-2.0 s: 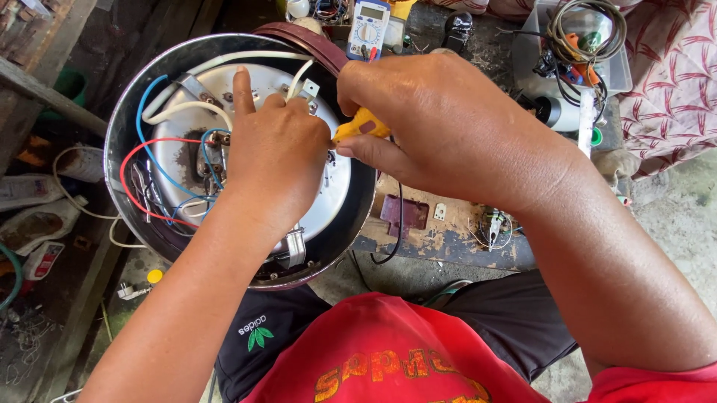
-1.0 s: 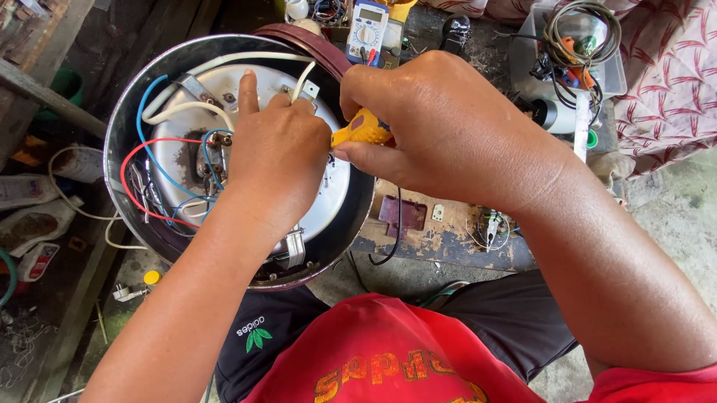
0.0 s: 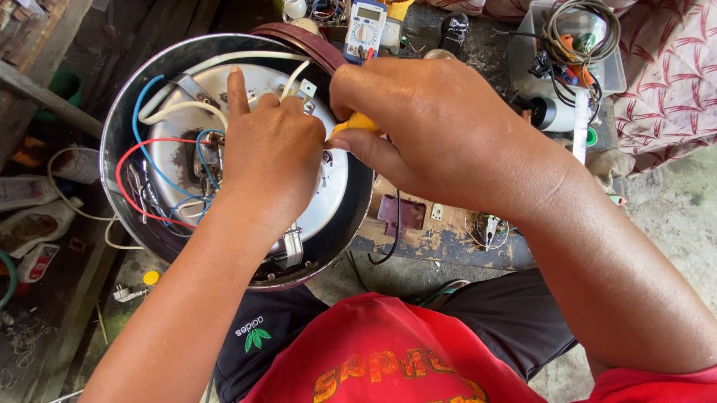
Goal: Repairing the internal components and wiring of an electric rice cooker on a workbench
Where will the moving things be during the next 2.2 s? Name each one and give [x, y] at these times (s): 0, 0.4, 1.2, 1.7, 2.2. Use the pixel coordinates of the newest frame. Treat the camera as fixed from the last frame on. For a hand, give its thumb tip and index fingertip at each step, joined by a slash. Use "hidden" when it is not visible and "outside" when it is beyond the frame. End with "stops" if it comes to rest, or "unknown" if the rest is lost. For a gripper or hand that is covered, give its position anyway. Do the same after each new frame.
orange-yellow screwdriver: [354, 125] [484, 102] [468, 220] [463, 214] [491, 166]
maroon rice cooker with exposed wiring: [237, 160] [236, 159] [236, 161] [248, 169] [254, 169]
left hand: [302, 140]/[301, 145] [298, 145]/[296, 148] [278, 181]/[279, 166] [265, 197]/[272, 193] [276, 199]/[276, 196]
right hand: [348, 146]/[353, 112] [504, 120]/[520, 98] [470, 236]/[480, 228] [463, 230]/[472, 218] [506, 170]/[521, 147]

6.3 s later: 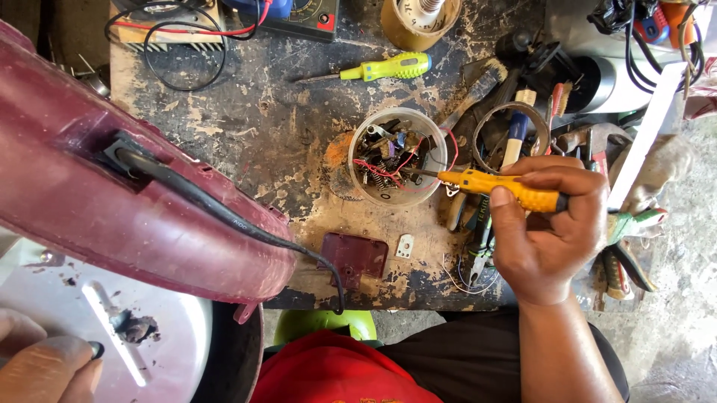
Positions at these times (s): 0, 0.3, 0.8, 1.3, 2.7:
orange-yellow screwdriver: [484, 184] [475, 200] [474, 185] [479, 186] [482, 189]
left hand: [95, 363]/[85, 364] [94, 364]/[83, 364] [90, 371]/[81, 371] [91, 371]/[81, 369] [82, 376]/[78, 379]
right hand: [503, 189]/[540, 184] [491, 197]/[519, 191] [482, 189]/[508, 183] [496, 193]/[527, 183] [503, 195]/[535, 198]

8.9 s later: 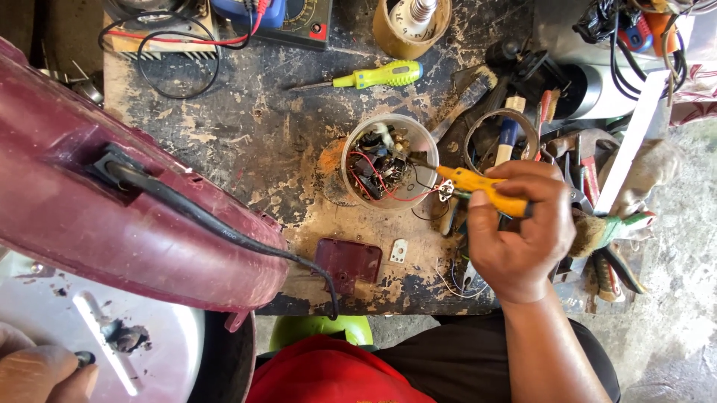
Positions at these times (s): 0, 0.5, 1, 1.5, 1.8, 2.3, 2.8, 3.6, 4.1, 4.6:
orange-yellow screwdriver: [470, 184] [478, 196] [454, 181] [438, 199] [482, 181] [465, 200] [459, 200] [452, 182] [457, 172] [467, 217]
thin red and black wires: [383, 190] [358, 218] stops
right hand: [484, 188]/[507, 190] [510, 208]/[550, 199] [485, 196]/[524, 184] [457, 212]/[483, 201] [506, 185]/[541, 181] [488, 210]/[523, 204] [490, 214]/[525, 207] [463, 197]/[485, 193] [469, 186]/[492, 184] [492, 228]/[515, 217]

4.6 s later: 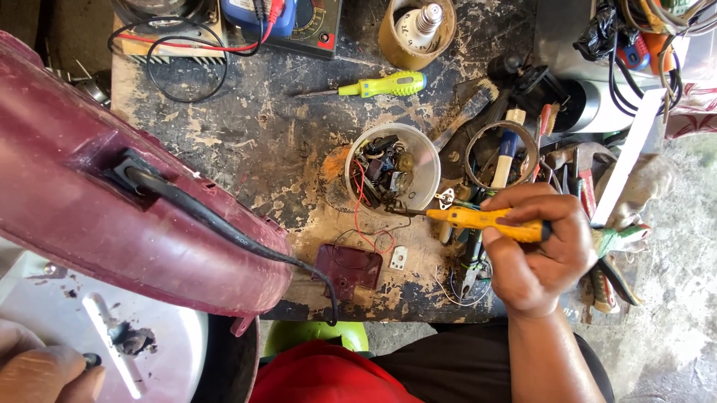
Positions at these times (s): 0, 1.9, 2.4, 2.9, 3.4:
orange-yellow screwdriver: [473, 219] [469, 192] stops
left hand: [97, 377]/[77, 379] [80, 375]/[73, 384] [83, 371]/[73, 368] unknown
right hand: [496, 231]/[520, 220] [484, 209]/[511, 205] [484, 208]/[508, 200] [482, 207]/[506, 201] [484, 206]/[504, 196]

